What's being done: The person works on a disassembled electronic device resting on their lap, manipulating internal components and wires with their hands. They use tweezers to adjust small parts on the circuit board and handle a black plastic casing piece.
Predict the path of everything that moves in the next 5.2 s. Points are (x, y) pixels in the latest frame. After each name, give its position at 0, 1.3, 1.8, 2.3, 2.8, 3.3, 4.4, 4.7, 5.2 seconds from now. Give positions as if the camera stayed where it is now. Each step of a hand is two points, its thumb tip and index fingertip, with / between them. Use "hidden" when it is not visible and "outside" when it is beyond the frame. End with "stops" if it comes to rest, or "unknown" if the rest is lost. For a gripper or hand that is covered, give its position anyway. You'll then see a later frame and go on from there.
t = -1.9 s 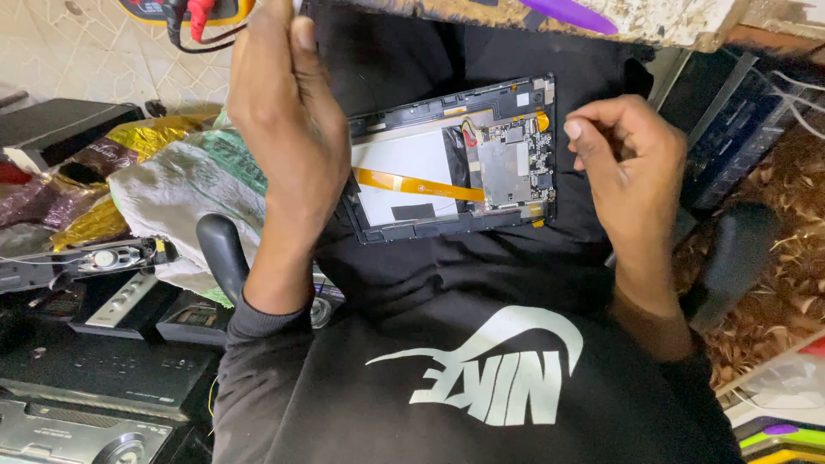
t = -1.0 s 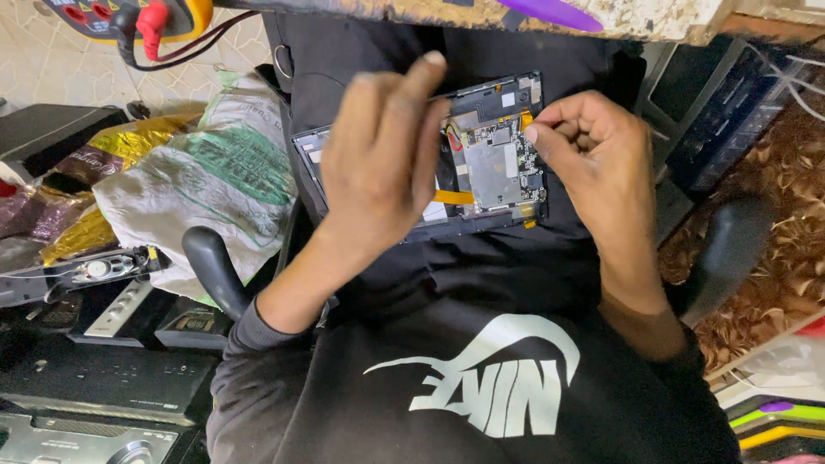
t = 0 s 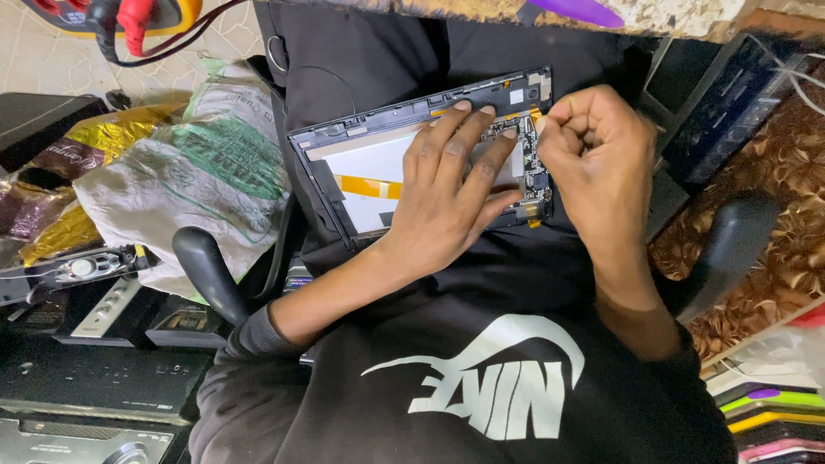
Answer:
left hand: (523, 193)/(510, 137) (519, 214)/(515, 148) (522, 213)/(516, 149) (524, 212)/(517, 150) (529, 211)/(521, 132) (519, 207)/(527, 125) (518, 224)/(528, 157) stops
right hand: (554, 127)/(549, 129) (543, 125)/(546, 127) (544, 138)/(541, 119) (543, 149)/(542, 119) (540, 157)/(541, 119) (540, 156)/(542, 118) (535, 221)/(540, 215) stops

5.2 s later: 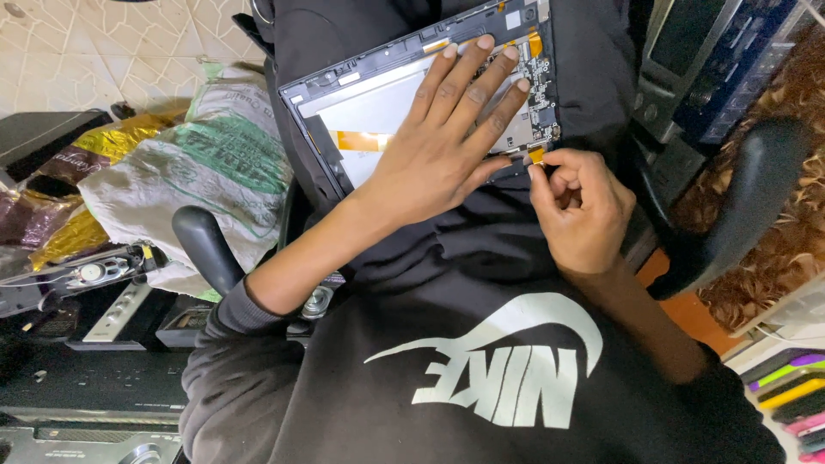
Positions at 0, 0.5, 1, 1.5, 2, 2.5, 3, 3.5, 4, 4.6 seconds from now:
left hand: (522, 160)/(528, 85) (523, 161)/(527, 85) (519, 160)/(525, 86) (523, 159)/(526, 85) (521, 160)/(525, 86) (522, 159)/(524, 84) (532, 165)/(543, 132) (526, 164)/(539, 146) (520, 167)/(532, 148) (523, 168)/(535, 139)

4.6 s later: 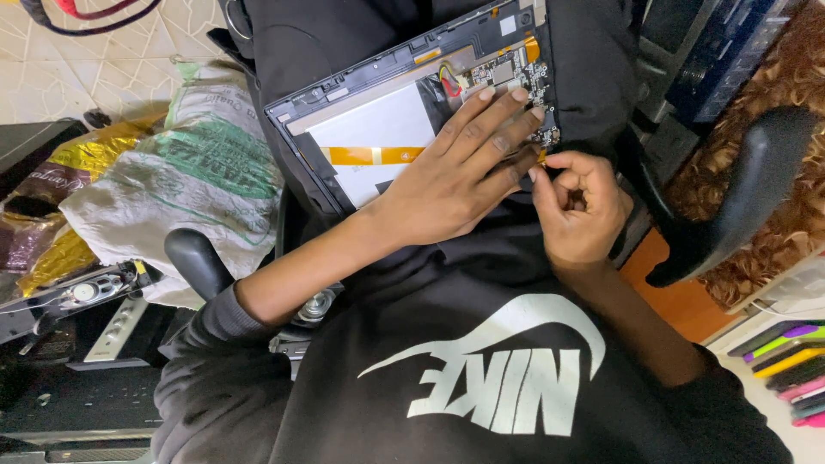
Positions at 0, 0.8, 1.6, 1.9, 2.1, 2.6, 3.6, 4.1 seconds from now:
opened tablet with exposed circuit board: (420, 108) (421, 107) (421, 107) (421, 106) (421, 105) (420, 106) (416, 110) (417, 131)
left hand: (527, 180)/(537, 148) (520, 172)/(535, 146) (513, 167)/(525, 152) (510, 167)/(524, 149) (511, 168)/(531, 143) (514, 166)/(533, 146) (506, 187)/(537, 161) (351, 65)/(365, 28)
right hand: (537, 168)/(551, 164) (535, 168)/(554, 158) (537, 161)/(552, 160) (538, 160)/(552, 160) (538, 160)/(551, 158) (538, 162)/(549, 157) (538, 172)/(552, 158) (554, 188)/(540, 197)

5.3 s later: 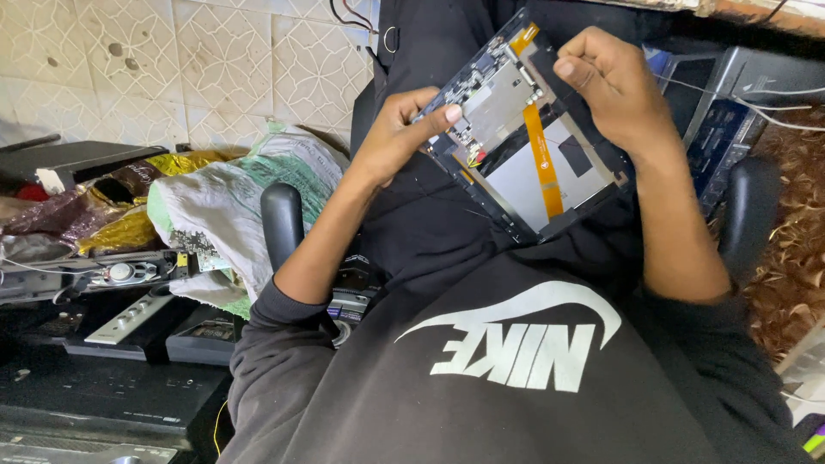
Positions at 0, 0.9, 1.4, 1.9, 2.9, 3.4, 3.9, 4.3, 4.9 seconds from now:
opened tablet with exposed circuit board: (518, 134) (489, 114) (480, 116) (474, 115) stops
left hand: (458, 110)/(437, 132) (450, 102)/(431, 119) (446, 99)/(437, 116) (443, 99)/(436, 115) (445, 98)/(427, 115) (444, 99)/(428, 115) (446, 99)/(418, 114) (446, 98)/(417, 114) (438, 95)/(436, 82)
right hand: (559, 60)/(565, 75) (470, 142)/(468, 143) (462, 140)/(470, 148) (455, 165)/(461, 172) (452, 166)/(456, 168) (458, 134)/(460, 135) (459, 138)/(467, 142) (459, 134)/(473, 147) (462, 135)/(466, 143)

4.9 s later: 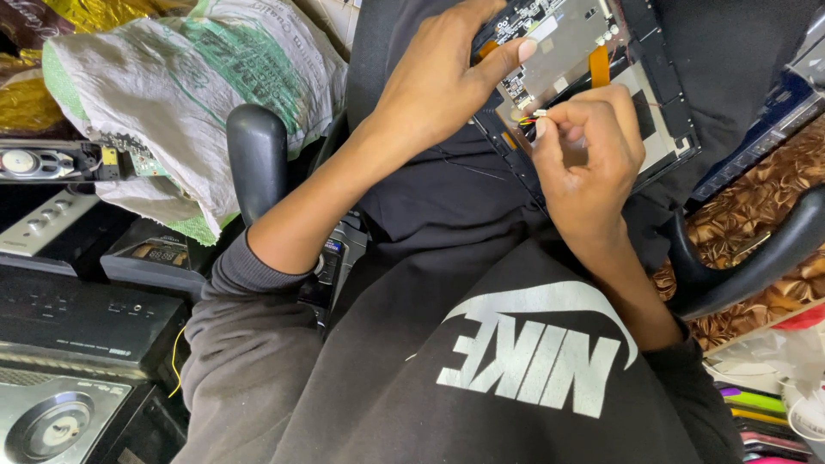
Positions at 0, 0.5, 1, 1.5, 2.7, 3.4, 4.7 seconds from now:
opened tablet with exposed circuit board: (577, 77) (576, 75) (569, 76) stops
left hand: (531, 42)/(526, 10) (529, 68)/(526, 0) (523, 67)/(504, 47) (527, 64)/(511, 27) (525, 63)/(513, 19) (524, 63)/(495, 44) (525, 66)/(496, 46)
right hand: (548, 113)/(549, 123) (557, 114)/(559, 122) (540, 107)/(545, 100) (549, 111)/(530, 110) (529, 106)/(531, 104) (534, 86)/(550, 117) (555, 107)/(560, 122)

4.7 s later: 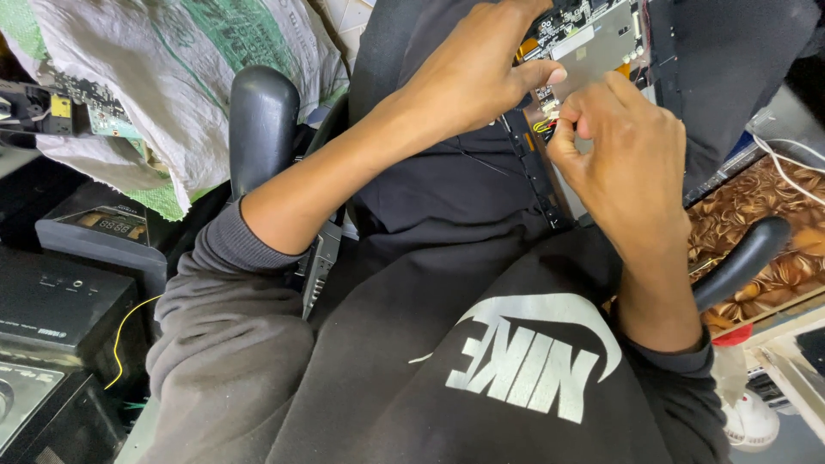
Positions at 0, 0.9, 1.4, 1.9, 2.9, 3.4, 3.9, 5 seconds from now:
left hand: (557, 72)/(534, 47) (557, 69)/(538, 46) (557, 70)/(547, 40) (558, 69)/(566, 14) (554, 66)/(547, 31) (554, 67)/(544, 34) (551, 66)/(529, 47) (549, 68)/(531, 45)
right hand: (576, 116)/(581, 130) (565, 96)/(582, 115) (570, 109)/(575, 117) (570, 100)/(571, 113) (551, 105)/(573, 108) (548, 101)/(577, 116) (552, 101)/(572, 109) (546, 101)/(576, 125)

